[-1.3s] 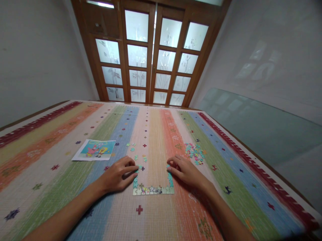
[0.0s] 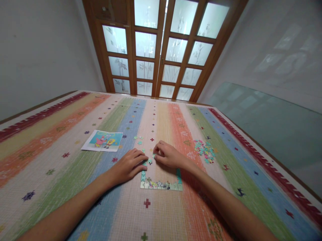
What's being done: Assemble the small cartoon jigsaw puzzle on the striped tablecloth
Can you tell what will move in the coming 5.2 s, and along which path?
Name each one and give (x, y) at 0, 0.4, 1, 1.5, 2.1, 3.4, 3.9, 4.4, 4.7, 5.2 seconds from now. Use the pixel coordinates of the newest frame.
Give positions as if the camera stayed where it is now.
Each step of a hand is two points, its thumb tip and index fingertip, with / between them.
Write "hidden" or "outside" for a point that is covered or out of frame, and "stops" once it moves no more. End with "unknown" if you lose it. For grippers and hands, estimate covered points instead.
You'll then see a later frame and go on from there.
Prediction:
left hand: (146, 167)/(149, 162) (146, 179)/(147, 164) (146, 178)/(147, 163) (146, 178)/(145, 163) (146, 179)/(145, 162) (145, 174)/(150, 166) stops
right hand: (156, 157)/(153, 155) (152, 164)/(151, 162) (152, 163)/(150, 162) (151, 163)/(147, 164) (151, 163)/(149, 164) (155, 160)/(155, 157) (156, 162)/(154, 162) (153, 164)/(153, 163) stops

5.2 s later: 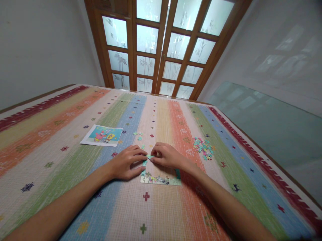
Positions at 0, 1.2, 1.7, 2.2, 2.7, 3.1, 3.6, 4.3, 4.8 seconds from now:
turquoise puzzle edge piece: (135, 133) (135, 133) (135, 133) (135, 133) (135, 133) (135, 134) (159, 152) (160, 155) (156, 158)
left hand: (144, 167)/(149, 162) (148, 173)/(155, 165) (148, 172)/(154, 164) (137, 145)/(139, 141) (134, 134)/(136, 132) (134, 135)/(132, 134) (156, 153)/(160, 154) (159, 155)/(160, 157) (150, 163)/(157, 161)
right hand: (151, 160)/(152, 159) (180, 156)/(179, 159) (179, 157)/(178, 160) (179, 157)/(177, 159) (178, 158)/(176, 161) stops

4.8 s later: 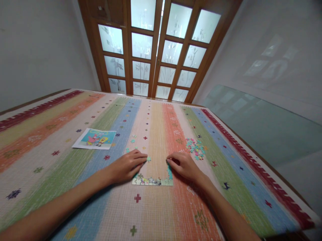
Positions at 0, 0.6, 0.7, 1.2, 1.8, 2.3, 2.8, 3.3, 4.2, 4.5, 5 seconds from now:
turquoise puzzle edge piece: (134, 136) (134, 136) (134, 136) (134, 136) (134, 136) (134, 135) (134, 135) (141, 140) (151, 158) stops
left hand: (143, 165)/(150, 163) (143, 172)/(151, 165) (144, 173)/(151, 165) (151, 176)/(151, 168) (152, 178)/(149, 166) (134, 145)/(137, 139) (132, 137)/(134, 138) (139, 142)/(138, 141) (118, 160)/(122, 156) (118, 165)/(118, 160) (119, 164)/(120, 161)
right hand: (169, 160)/(167, 163) (170, 160)/(168, 162) (170, 160)/(168, 162) (170, 160)/(168, 162) (169, 163)/(169, 164) (170, 160)/(168, 162) (170, 160)/(168, 162) (163, 160)/(161, 160) (153, 158)/(151, 159) stops

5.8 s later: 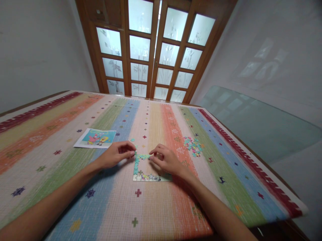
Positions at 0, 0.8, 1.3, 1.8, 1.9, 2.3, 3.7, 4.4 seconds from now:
turquoise puzzle edge piece: (135, 153) (154, 151) (155, 156) stops
turquoise puzzle edge piece: hidden hidden hidden hidden hidden hidden (134, 146) (157, 148)
left hand: (134, 154)/(134, 153) (141, 155)/(140, 155) (135, 169)/(138, 162) (135, 170)/(139, 162) (134, 169)/(139, 162) (135, 174)/(139, 161) (134, 148)/(134, 146) (157, 149)/(156, 150)
right hand: (151, 158)/(149, 158) (155, 152)/(155, 155) (156, 156)/(157, 157) (154, 159)/(155, 159) (154, 159)/(155, 159) (154, 159)/(153, 160) (164, 154)/(159, 154) (157, 151)/(156, 151)

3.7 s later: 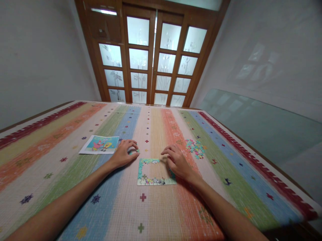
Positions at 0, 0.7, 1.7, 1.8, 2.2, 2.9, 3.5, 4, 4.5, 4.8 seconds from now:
turquoise puzzle edge piece: (137, 151) (160, 152) (161, 160) stops
left hand: (137, 153)/(137, 151) (159, 152)/(159, 153) (134, 149)/(135, 147) (133, 149)/(135, 146) (134, 149)/(135, 147) (134, 149)/(135, 147) (134, 149)/(134, 149) (130, 155)/(131, 151) (132, 152)/(131, 151) (135, 148)/(137, 148)
right hand: (167, 157)/(162, 158) (160, 154)/(159, 154) (162, 161)/(162, 162) (162, 161)/(162, 162) (161, 160)/(162, 164) (163, 160)/(162, 163) (163, 163)/(161, 163) (163, 163)/(162, 163) (165, 157)/(163, 158) (167, 154)/(166, 156)

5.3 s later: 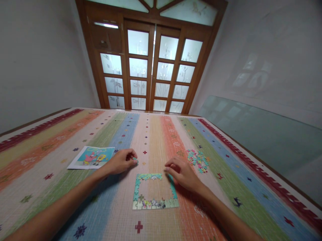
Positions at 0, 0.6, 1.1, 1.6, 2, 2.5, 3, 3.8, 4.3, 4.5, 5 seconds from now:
turquoise puzzle edge piece: (136, 161) (162, 169) (159, 170) (158, 169) (159, 170) (160, 172) (161, 174) (167, 174) stops
left hand: (137, 161)/(135, 161) (162, 170)/(160, 169) (158, 168)/(159, 168) (158, 169)/(160, 169) (158, 170)/(159, 171) (160, 173)/(160, 172) (159, 174)/(161, 176) (160, 180)/(166, 182) (161, 181)/(168, 185) stops
right hand: (167, 168)/(166, 170) (163, 171)/(162, 173) (165, 175)/(163, 175) (164, 175)/(163, 177) (164, 175)/(163, 177) (164, 175)/(162, 177) (162, 172)/(161, 174) (167, 173)/(165, 172) (167, 174)/(166, 175) (168, 174)/(167, 176) (170, 177)/(164, 177)

